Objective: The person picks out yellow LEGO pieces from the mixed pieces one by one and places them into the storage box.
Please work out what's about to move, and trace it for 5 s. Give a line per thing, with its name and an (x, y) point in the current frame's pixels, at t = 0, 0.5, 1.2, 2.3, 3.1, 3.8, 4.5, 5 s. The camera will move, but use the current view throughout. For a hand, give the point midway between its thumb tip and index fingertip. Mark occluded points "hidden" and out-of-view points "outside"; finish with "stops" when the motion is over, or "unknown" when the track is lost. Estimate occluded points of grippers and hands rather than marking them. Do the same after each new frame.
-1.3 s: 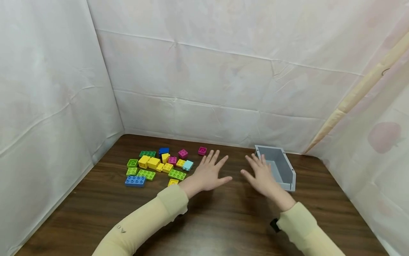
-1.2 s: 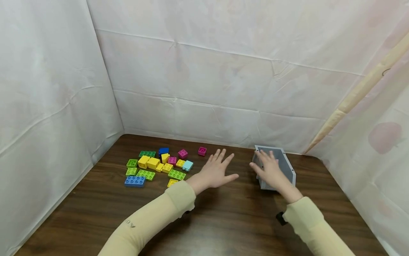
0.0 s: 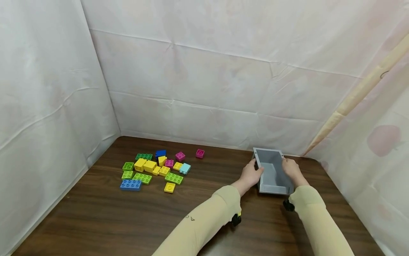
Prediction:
gray plastic storage bin: (272, 171) (271, 173) (264, 176) (248, 181) (234, 186) (224, 188) (222, 189) (221, 188)
left hand: (260, 164) (259, 165) (251, 168) (233, 174) (219, 179) (209, 181) (204, 182) (177, 191)
right hand: (285, 159) (285, 161) (278, 165) (262, 167) (249, 171) (240, 172) (237, 172) (236, 172)

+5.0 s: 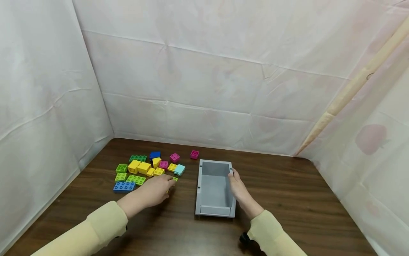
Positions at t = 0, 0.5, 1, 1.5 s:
flat square yellow LEGO piece: (164, 189) (165, 190) (165, 188) (171, 178)
left hand: (171, 193) (165, 194) (165, 191) (171, 183)

